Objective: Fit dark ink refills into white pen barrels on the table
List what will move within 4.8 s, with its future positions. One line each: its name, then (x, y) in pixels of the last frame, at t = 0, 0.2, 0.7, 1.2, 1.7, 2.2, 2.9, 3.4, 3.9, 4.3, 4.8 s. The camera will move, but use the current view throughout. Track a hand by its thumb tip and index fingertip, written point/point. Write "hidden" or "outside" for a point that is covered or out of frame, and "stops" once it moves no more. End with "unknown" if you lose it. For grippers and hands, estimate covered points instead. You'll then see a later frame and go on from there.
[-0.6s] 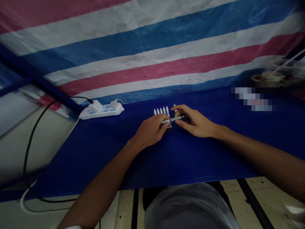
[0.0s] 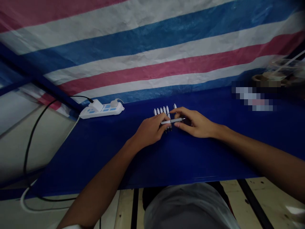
white pen with grey grip: (169, 122) (169, 122) (167, 116) (162, 118) (169, 115) (175, 116) stops
white pen with grey grip: (169, 116) (169, 116) (169, 116) (169, 116) (169, 116) (169, 116) (169, 116) (169, 116) (169, 116) (170, 119) (175, 107)
left hand: (169, 124)/(168, 124) (168, 123)/(168, 124) (161, 112)/(157, 106) (156, 106)/(152, 100) (157, 107)/(153, 99) (153, 106)/(154, 104) (154, 108)/(156, 107) (154, 108)/(157, 108) (155, 109)/(157, 108) (155, 109)/(158, 109) (158, 112)/(162, 111)
right hand: (174, 122)/(168, 116) (174, 123)/(168, 120) (176, 125)/(168, 114) (175, 127)/(168, 116) (172, 134)/(165, 125) (174, 131)/(170, 122) (175, 131)/(171, 120) (175, 130)/(170, 121) (175, 131)/(169, 121) (168, 133)/(164, 123) (180, 105)/(174, 106)

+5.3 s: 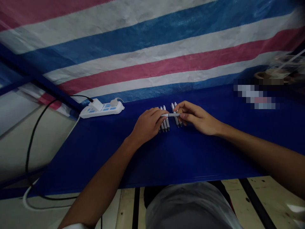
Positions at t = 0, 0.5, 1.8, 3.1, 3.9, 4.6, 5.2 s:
white pen with grey grip: (170, 115) (169, 122) (167, 120) (154, 117) (152, 112) (164, 117) (164, 118)
dark ink refill: hidden hidden hidden (168, 113) (172, 108) (174, 115) (173, 116)
left hand: (166, 117)/(169, 114) (169, 122)/(171, 127) (169, 121)/(169, 122) (159, 116)/(162, 116) (157, 113)/(157, 111) (167, 118)/(170, 115) (167, 118)/(170, 115)
right hand: (176, 114)/(175, 115) (176, 124)/(181, 129) (174, 121)/(169, 119) (184, 109)/(183, 109) (182, 108)/(181, 109) (177, 115)/(179, 120) (177, 119)/(175, 118)

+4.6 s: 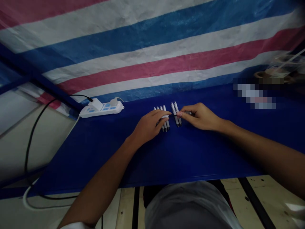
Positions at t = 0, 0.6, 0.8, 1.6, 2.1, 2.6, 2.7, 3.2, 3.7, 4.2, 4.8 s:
left hand: (167, 117)/(170, 114) (167, 118)/(170, 114) (167, 119)/(167, 116) (170, 121)/(171, 121) (169, 120)/(171, 119) (170, 120)/(171, 119) (170, 120)/(171, 119) (170, 120)/(171, 118) (171, 120)/(170, 119) (154, 103)/(147, 97) (160, 105)/(155, 98)
right hand: (177, 114)/(179, 119) (176, 118)/(175, 118) (178, 119)/(171, 119) (177, 121)/(171, 114) (175, 119)/(170, 112) (176, 118)/(171, 111) (176, 117)/(171, 111) (175, 119)/(176, 124) (173, 120)/(177, 129) (172, 122)/(176, 127) (171, 139)/(162, 128)

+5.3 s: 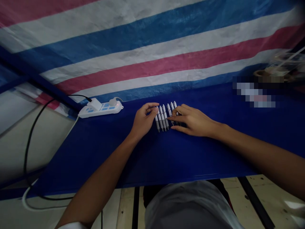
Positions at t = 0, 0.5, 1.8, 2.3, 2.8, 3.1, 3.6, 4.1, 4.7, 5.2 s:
white pen with grey grip: (166, 117) (166, 117) (167, 110) (169, 120) (168, 121) (167, 119) (165, 119) (165, 119) (156, 118) (152, 116)
left hand: (157, 109)/(159, 105) (159, 110)/(162, 110) (166, 114)/(166, 105) (169, 122)/(168, 124) (170, 123)/(168, 124) (167, 118)/(167, 125) (167, 121)/(166, 121) (167, 120)/(168, 121) (165, 117)/(165, 122) (160, 113)/(161, 118)
right hand: (171, 128)/(167, 120) (172, 129)/(168, 121) (180, 108)/(173, 109) (171, 120)/(180, 129) (174, 122)/(172, 125) (175, 122)/(169, 120) (174, 119)/(170, 117) (172, 120)/(169, 116) (177, 115)/(173, 114) (183, 104)/(185, 103)

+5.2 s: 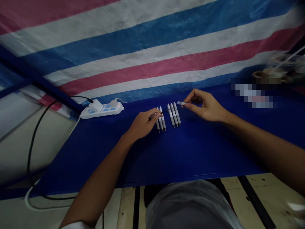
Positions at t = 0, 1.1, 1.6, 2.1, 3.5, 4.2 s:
white pen with grey grip: (152, 116) (153, 111) (163, 117) (161, 116) (168, 121) (167, 119)
dark ink refill: (164, 112) (172, 107) (171, 115) (170, 114) hidden hidden
dark ink refill: (164, 112) (172, 107) (171, 115) (170, 114) hidden hidden
left hand: (160, 114)/(161, 119) (157, 112)/(157, 111) (166, 118)/(170, 115) (163, 117)/(167, 115) (171, 122)/(171, 121) (169, 120)/(169, 119)
right hand: (183, 105)/(184, 104) (180, 104)/(181, 108) (174, 111)/(176, 118) (176, 116)/(173, 114) (173, 120)/(171, 116) (174, 116)/(171, 112)

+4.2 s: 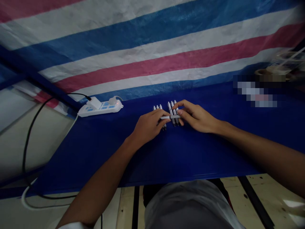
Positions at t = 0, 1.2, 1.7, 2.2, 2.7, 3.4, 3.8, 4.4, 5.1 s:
white pen with grey grip: (167, 118) (164, 112) (162, 109) (160, 115) (161, 114) (169, 115) stops
white pen with grey grip: (163, 115) (163, 115) (163, 115) (163, 115) (163, 115) (163, 115) (163, 115) (168, 109) (168, 120)
left hand: (169, 119)/(169, 118) (163, 110)/(159, 104) (160, 102)/(154, 95) (158, 102)/(152, 97) (159, 104)/(155, 95) (159, 113)/(163, 111) (160, 116)/(163, 112) (160, 117)/(163, 110) (167, 120)/(168, 124)
right hand: (175, 114)/(172, 111) (174, 113)/(178, 123) (170, 120)/(177, 131) (172, 121)/(169, 116) (170, 136)/(162, 127) (170, 127)/(166, 121) (164, 132)/(161, 120) (172, 111)/(166, 110) (173, 121)/(179, 127)

